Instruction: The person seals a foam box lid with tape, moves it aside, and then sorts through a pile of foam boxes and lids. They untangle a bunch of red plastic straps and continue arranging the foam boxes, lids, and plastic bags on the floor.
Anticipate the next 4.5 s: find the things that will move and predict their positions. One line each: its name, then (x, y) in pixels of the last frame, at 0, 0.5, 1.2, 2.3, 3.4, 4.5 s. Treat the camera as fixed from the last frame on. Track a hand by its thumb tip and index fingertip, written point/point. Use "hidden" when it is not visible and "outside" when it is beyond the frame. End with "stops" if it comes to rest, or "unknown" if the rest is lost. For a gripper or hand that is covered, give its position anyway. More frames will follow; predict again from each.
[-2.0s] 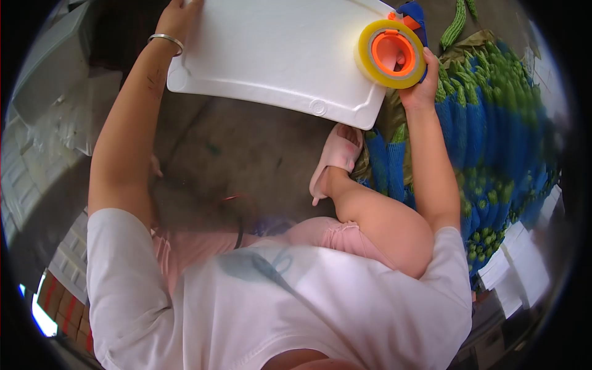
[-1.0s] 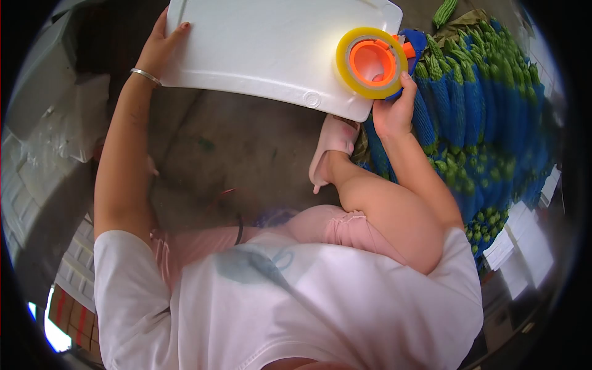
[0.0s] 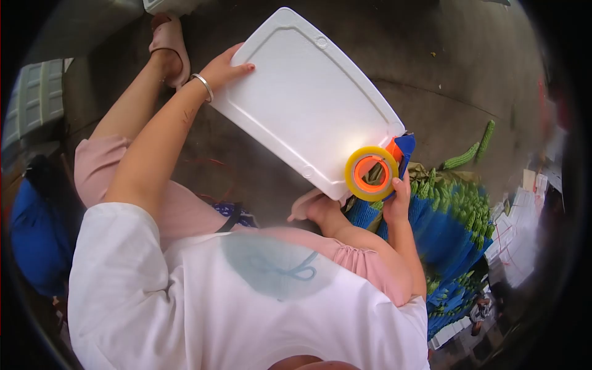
white foam box with lid: (305, 102) (309, 109) (309, 109) (316, 116) (223, 64) (165, 21)
blue and orange tape dispenser with tape roll: (379, 169) (297, 104) (294, 83) (387, 178) (304, 84) (255, 111)
left hand: (256, 68)/(250, 49) (263, 56)/(282, 74) (250, 44)/(249, 50) (271, 34)/(242, 34) (184, 4)/outside outside
right hand: (392, 180)/(396, 156) (311, 145)/(298, 91) (303, 114)/(295, 70) (389, 199)/(392, 175) (332, 126)/(318, 41) (259, 134)/(257, 104)

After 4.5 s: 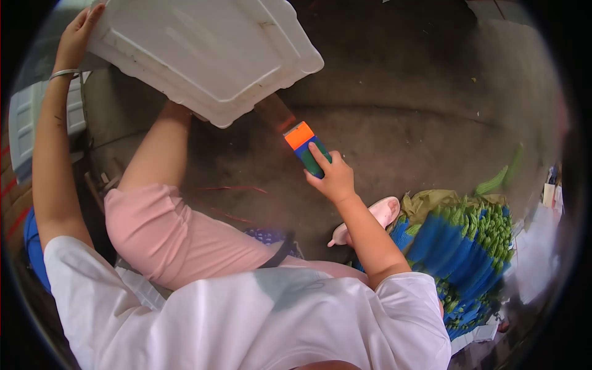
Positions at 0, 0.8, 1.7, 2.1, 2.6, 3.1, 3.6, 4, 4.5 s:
white foam box with lid: (204, 48) (205, 50) (183, 33) (181, 29) (191, 39) (252, 62) (365, 147) (337, 213) (337, 213)
blue and orange tape dispenser with tape roll: (308, 150) (289, 101) (284, 102) (282, 98) (320, 102) (404, 298) outside outside (331, 354)
left hand: (98, 10)/(100, 8) (98, 12)/(104, 9) (90, 16)/(95, 17) (89, 15)/(95, 18) (92, 28)/(95, 27) (253, 166)/(276, 105) (373, 250)/(399, 240) (358, 290)/(366, 284) outside/(268, 368)
right hand: (310, 172)/(311, 143) (285, 123)/(293, 96) (275, 85)/(282, 84) (278, 82)/(282, 85) (314, 96)/(325, 79) (368, 289)/(410, 341) (345, 367)/outside (346, 367)/outside (327, 348)/outside

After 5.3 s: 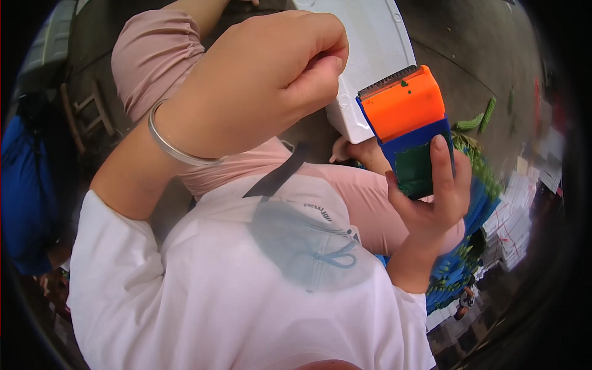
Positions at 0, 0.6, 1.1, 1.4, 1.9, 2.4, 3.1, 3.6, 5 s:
white foam box with lid: (365, 55) (365, 55) (365, 55) (362, 49) (358, 22) (351, 18) outside outside (384, 47)
blue and orange tape dispenser with tape roll: (407, 129) (395, 139) (419, 106) (423, 115) (442, 48) (419, 57) outside outside (378, 138)
left hand: (324, 67)/(320, 71) (323, 106)/(325, 101) outside outside outside outside outside outside outside
right hand: (396, 172)/(430, 136) (392, 179)/(422, 142) (441, 117)/(446, 99) (441, 127)/(432, 115) (458, 60)/(449, 49) (442, 52)/(434, 46) outside outside (395, 144)/(381, 135)

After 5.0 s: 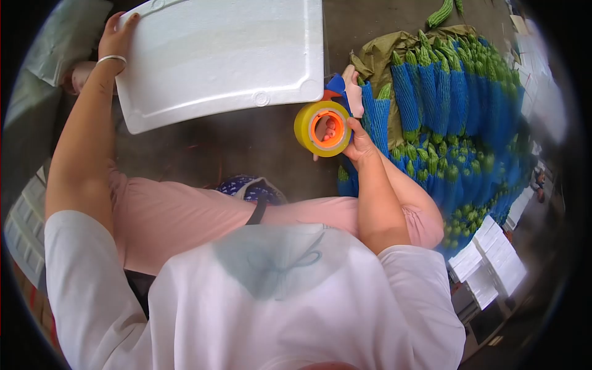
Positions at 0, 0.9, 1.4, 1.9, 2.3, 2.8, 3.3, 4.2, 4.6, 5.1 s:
white foam box with lid: (222, 51) (200, 9) (192, 27) (202, 24) (207, 25) (200, 19) (200, 33) (176, 2) (177, 4) outside
blue and orange tape dispenser with tape roll: (327, 122) (316, 6) (311, 45) (324, 46) (279, 80) outside (255, 136) (244, 117) (225, 113) (322, 63)
left hand: (137, 13)/(124, 14) (130, 12)/(114, 22) (139, 7)/(125, 11) outside outside/(143, 4) outside/(145, 12) outside/(146, 11) (157, 27)/(154, 43) (165, 20)/(147, 58) outside/(118, 5)
right hand: (348, 119)/(331, 113) outside/(326, 2) (337, 37)/(326, 39) (346, 40)/(333, 39) (304, 74)/(300, 59) outside (276, 129)/(273, 110) (259, 100)/(260, 84) (212, 100)/(213, 84) (353, 49)/(319, 50)

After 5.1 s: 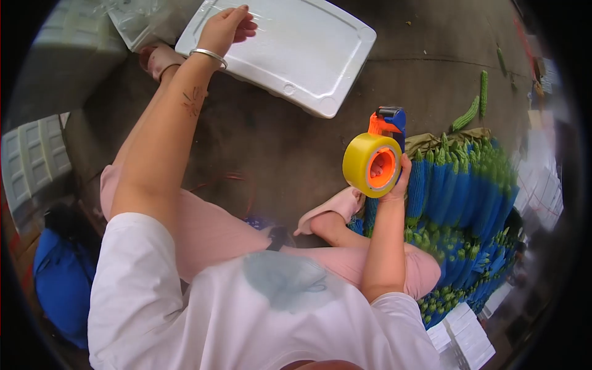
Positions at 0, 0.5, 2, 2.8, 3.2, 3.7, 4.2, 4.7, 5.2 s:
white foam box with lid: (282, 48) (295, 60) (278, 139) (278, 139) (271, 133) (305, 120) (326, 124) (308, 101) (323, 101)
blue and orange tape dispenser with tape roll: (376, 157) (386, 154) (372, 56) (331, 60) (334, 83) (340, 92) (381, 162) (377, 86) (364, 159)
left hand: (245, 16)/(240, 24) (226, 84)/(204, 66) (350, 17)/(351, 36) (239, 32)/(232, 38) (232, 65)/(224, 69) (282, 80)/(276, 58) (279, 83)/(275, 58) (224, 62)/(208, 55) (233, 55)/(217, 53)
right hand: (400, 154)/(376, 147) (419, 156)/(396, 145) (379, 87)/(381, 45) (331, 52)/(321, 45) (334, 69)/(323, 71) (347, 77)/(334, 79) (386, 152)/(373, 146) (386, 73)/(375, 75) (380, 153)/(372, 146)

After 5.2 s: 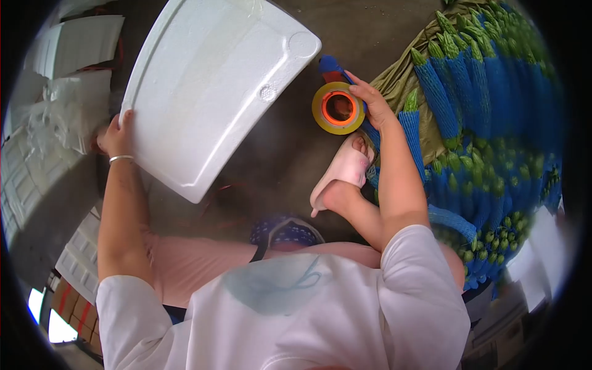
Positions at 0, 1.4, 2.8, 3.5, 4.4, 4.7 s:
white foam box with lid: (211, 88) (157, 82) (134, 92) (189, 115) (284, 176) (307, 141)
blue and orange tape dispenser with tape roll: (339, 100) (273, 33) (254, 171) (285, 191) (354, 260) (345, 232)
left hand: (129, 110)/(125, 113) (183, 123)/(200, 125) (151, 92)/(130, 64) (150, 97)/(142, 83) (180, 103)/(190, 111) (246, 112)/(245, 112)
right hand: (352, 83)/(343, 77) (284, 8)/(273, 18) (244, 158)/(235, 145) (365, 226)/(292, 148) (355, 279)/(357, 263) (345, 249)/(347, 231)

